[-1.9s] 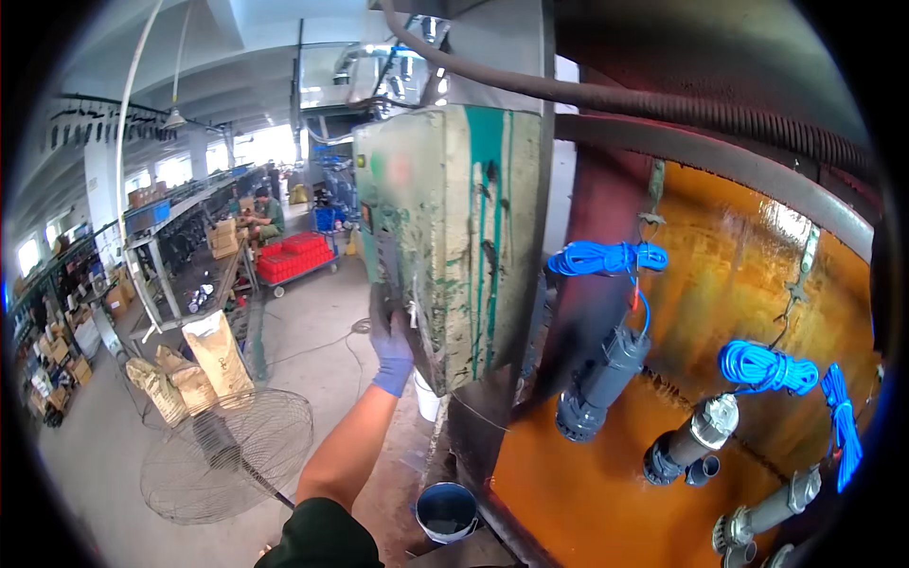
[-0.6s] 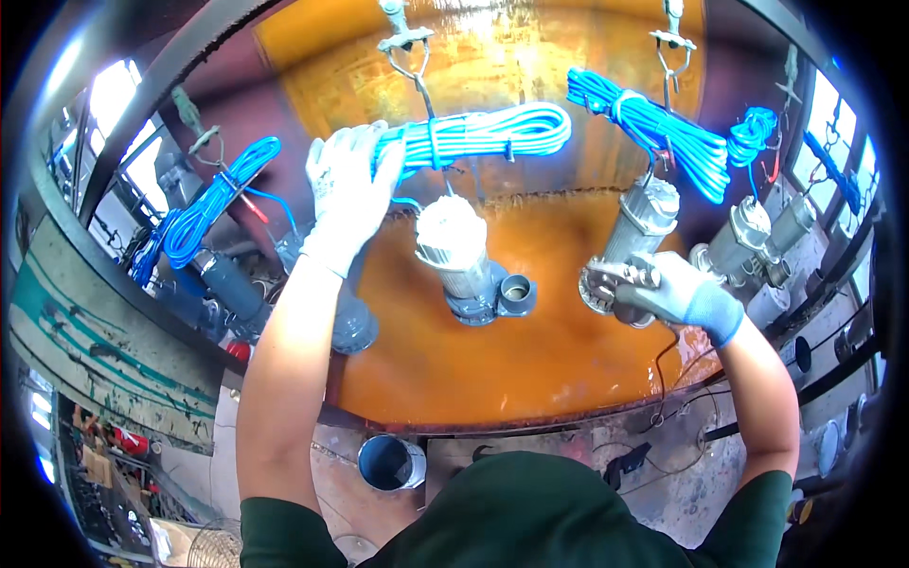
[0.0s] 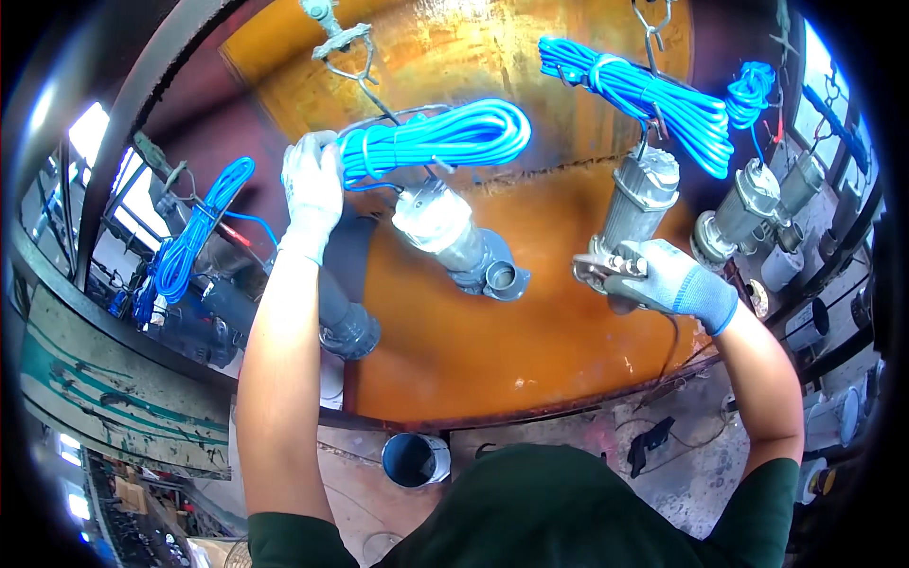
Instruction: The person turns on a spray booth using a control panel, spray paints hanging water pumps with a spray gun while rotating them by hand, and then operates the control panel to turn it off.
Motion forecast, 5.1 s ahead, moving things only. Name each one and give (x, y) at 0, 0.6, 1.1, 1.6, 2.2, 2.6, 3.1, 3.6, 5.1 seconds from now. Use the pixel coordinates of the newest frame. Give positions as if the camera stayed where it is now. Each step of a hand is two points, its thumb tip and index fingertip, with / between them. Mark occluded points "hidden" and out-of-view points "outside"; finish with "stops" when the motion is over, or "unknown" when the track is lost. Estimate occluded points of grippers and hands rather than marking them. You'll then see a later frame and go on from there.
water pump with coiled blue cable: (449, 239) (464, 255) (469, 253) (456, 244) (457, 255) (505, 259) (496, 248) (479, 240) (471, 240)
metal spray gun: (611, 270) (662, 316) (639, 335) (600, 363) (599, 382) (624, 366) (617, 329) (606, 329) (618, 335)
left hand: (331, 150)/(329, 141) (312, 150)/(321, 145) (327, 152)/(325, 150) (342, 162)/(321, 151) (313, 160)/(307, 147) (353, 163)/(328, 116) (391, 198)/(392, 168) (322, 215)/(320, 189) (311, 221)/(301, 198)
right hand: (609, 289)/(618, 285) (654, 328)/(649, 318) (627, 363)/(628, 352) (607, 372)/(610, 367) (605, 387)/(606, 382) (624, 377)/(621, 371) (608, 345)/(606, 341) (604, 341)/(606, 337) (620, 347)/(623, 341)

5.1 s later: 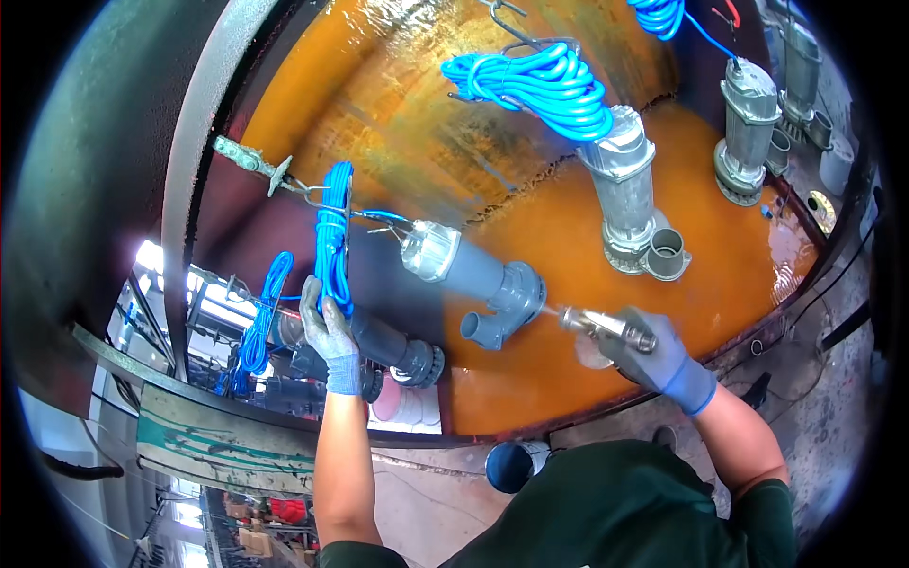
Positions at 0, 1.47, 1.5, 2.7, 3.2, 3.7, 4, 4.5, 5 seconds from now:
water pump with coiled blue cable: (466, 268) (476, 277) (476, 278) (488, 276) (472, 281) (468, 287) (477, 284) (483, 284) (474, 292)
metal spray gun: (602, 329) (641, 364) (641, 360) (588, 398) (621, 383) (622, 362) (626, 359) (633, 350) (613, 369)
left hand: (326, 297)/(317, 281) (316, 245)/(313, 243) (316, 245)/(313, 243) (338, 241)/(329, 236) (318, 250)/(301, 238) (379, 169)/(353, 138) (382, 164)/(364, 144) stops
right hand: (605, 342)/(613, 333) (649, 361)/(649, 355) (645, 367)/(645, 359) (590, 417)/(596, 404) (624, 389)/(626, 383) (624, 377)/(624, 369) (633, 375)/(635, 364) (633, 367)/(632, 355) (616, 384)/(614, 373)

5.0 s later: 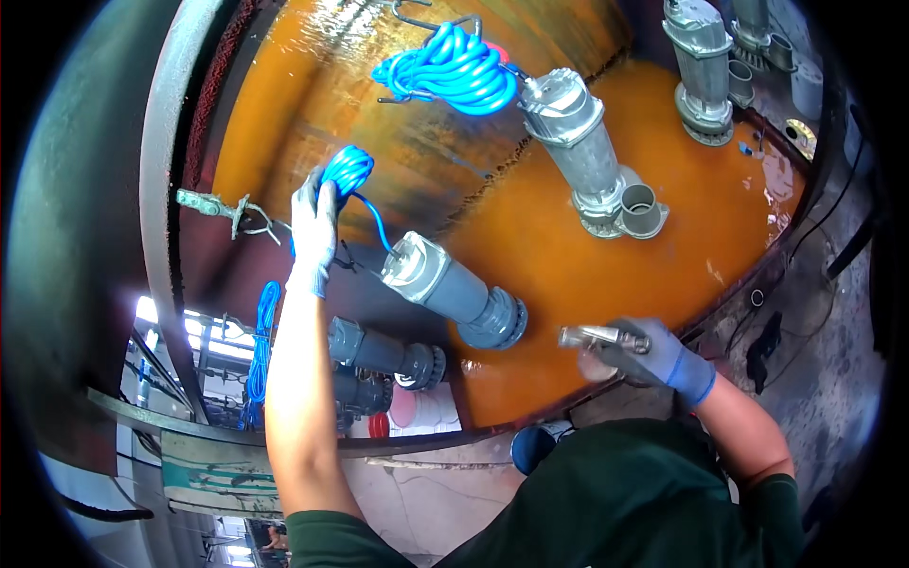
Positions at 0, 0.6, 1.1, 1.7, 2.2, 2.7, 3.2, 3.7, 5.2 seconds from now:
water pump with coiled blue cable: (449, 287) (457, 278) (461, 275) (453, 289) (456, 284) (455, 274) (448, 279) (437, 279) (406, 300)
metal spray gun: (601, 341) (613, 320) (620, 332) (609, 343) (612, 325) (598, 359) (607, 313) (595, 345) (544, 236)
left hand: (329, 184)/(320, 168) (303, 204)/(320, 193) (288, 228)/(306, 215) (291, 241)/(303, 221) (267, 264)/(288, 243) (275, 294)/(283, 274) (276, 300)/(279, 284) (284, 302)/(277, 288) (312, 281)/(299, 266)
right hand: (605, 356)/(603, 345) (617, 324)/(617, 318) (623, 345)/(625, 337) (613, 361)/(614, 347) (614, 336)/(617, 328) (604, 370)/(607, 357) (603, 333)/(613, 328) (605, 353)/(611, 339) (550, 271)/(554, 252)

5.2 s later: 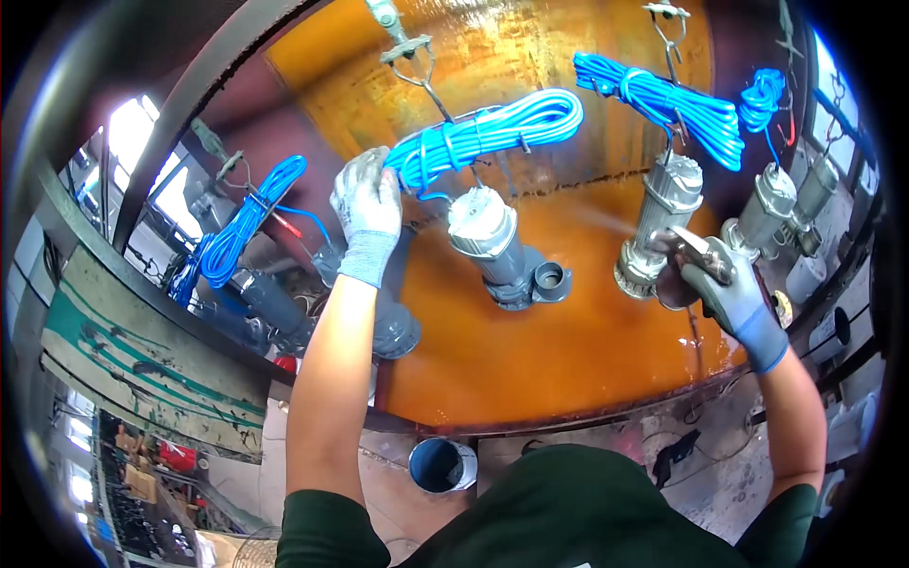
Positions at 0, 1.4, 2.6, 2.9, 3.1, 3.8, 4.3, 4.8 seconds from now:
water pump with coiled blue cable: (494, 248) (496, 256) (519, 245) (519, 245) (519, 245) (519, 245) (533, 250) (534, 249)
metal spray gun: (687, 256) (669, 261) (681, 242) (687, 252) (691, 231) (686, 296) (687, 306) (694, 233)
left hand: (389, 174)/(383, 151) (406, 211)/(398, 180) (458, 437)/(458, 435) (444, 504)/(440, 505) (450, 501)/(446, 507) (466, 416)/(463, 411) (539, 118)/(528, 85) (513, 131)/(514, 118)
right hand: (684, 281)/(682, 271) (659, 292)/(654, 277) (688, 268)/(671, 232) (695, 275)/(677, 250) (696, 252)/(683, 229) (692, 315)/(685, 305) (693, 325)/(689, 320) (697, 259)/(692, 255)

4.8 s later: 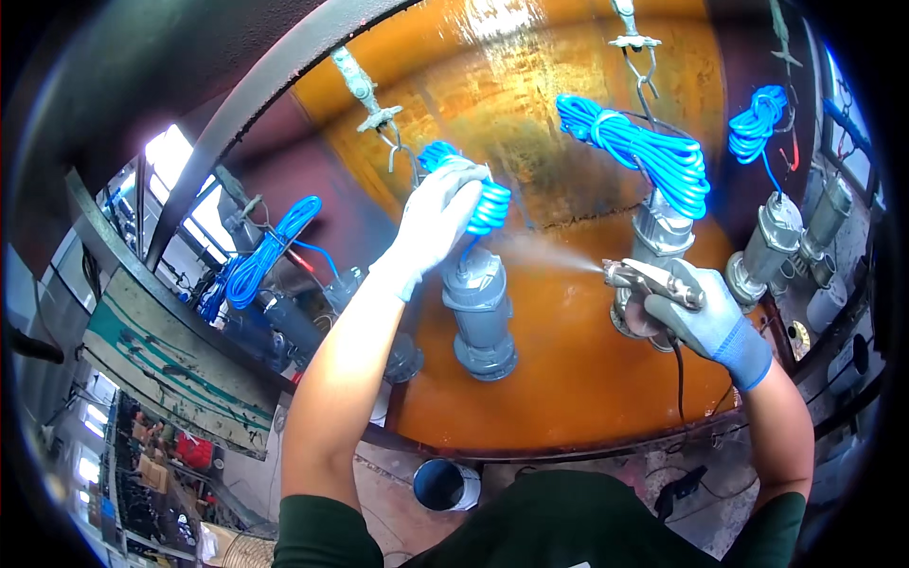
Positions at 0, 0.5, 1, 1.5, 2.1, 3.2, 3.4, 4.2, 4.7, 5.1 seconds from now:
water pump with coiled blue cable: (479, 304) (477, 284) (469, 301) (463, 311) (473, 293) (468, 293) (465, 289) (483, 292) (468, 298) (462, 296)
metal spray gun: (649, 287) (612, 305) (627, 319) (593, 386) (626, 328) (562, 386) (598, 353) (587, 377) (610, 382) (612, 369)
left hand: (477, 191)/(483, 176) (444, 195)/(456, 185) (443, 198)/(457, 186) (429, 211)/(443, 206) (364, 229)/(381, 209) (374, 219)/(380, 209) (360, 218)/(363, 202) (358, 210)/(339, 190) (479, 208)/(472, 168) (433, 227)/(432, 202)
right hand: (648, 315)/(648, 309) (620, 325)/(641, 310) (624, 343)/(625, 335) (591, 404)/(593, 397) (621, 354)/(626, 344) (566, 406)/(582, 386) (596, 374)/(602, 368) (595, 399)/(606, 379) (614, 402)/(622, 399) (616, 389)/(623, 387)

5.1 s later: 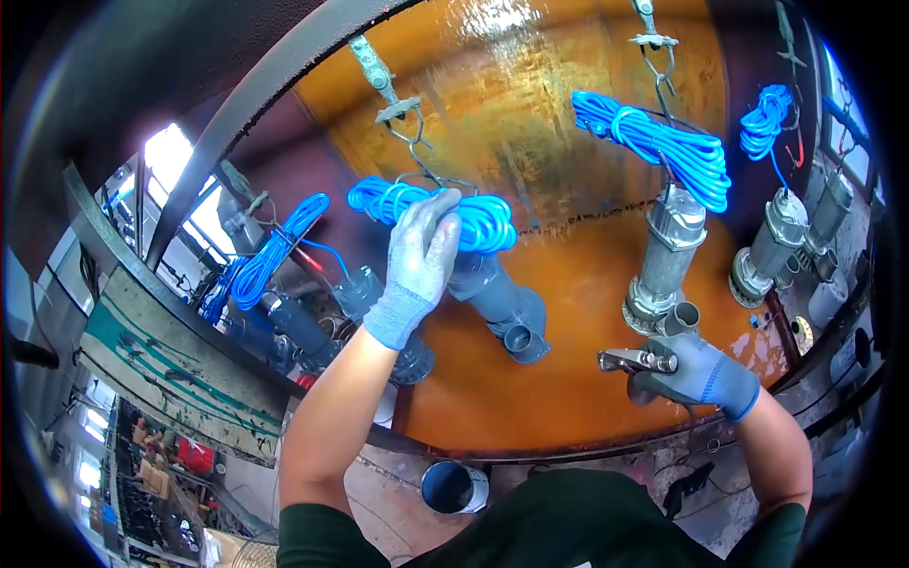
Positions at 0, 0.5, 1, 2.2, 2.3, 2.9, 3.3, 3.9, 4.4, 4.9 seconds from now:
water pump with coiled blue cable: (493, 293) (498, 284) (517, 273) (501, 278) (508, 274) (514, 289) (509, 299) (515, 286) (504, 288) (498, 295)
metal spray gun: (636, 364) (644, 223) (625, 224) (608, 412) (617, 428) (659, 409) (678, 295) (635, 398) (650, 399) (631, 385)
left hand: (456, 222)/(453, 197) (400, 237)/(405, 218) (402, 234)/(409, 220) (408, 238)/(404, 222) (395, 239)/(396, 224) (387, 196)/(391, 194) (394, 188)/(397, 186) (400, 218)/(396, 208) (429, 250)/(426, 223) (471, 231)/(469, 198)
right hand: (642, 383)/(648, 381) (645, 246)/(651, 243) (626, 251)/(646, 230) (603, 427)/(608, 421) (612, 438)/(619, 433) (655, 425)/(659, 422) (678, 315)/(679, 308) (633, 414)/(634, 406) (642, 414)/(644, 404) (621, 401)/(623, 394)

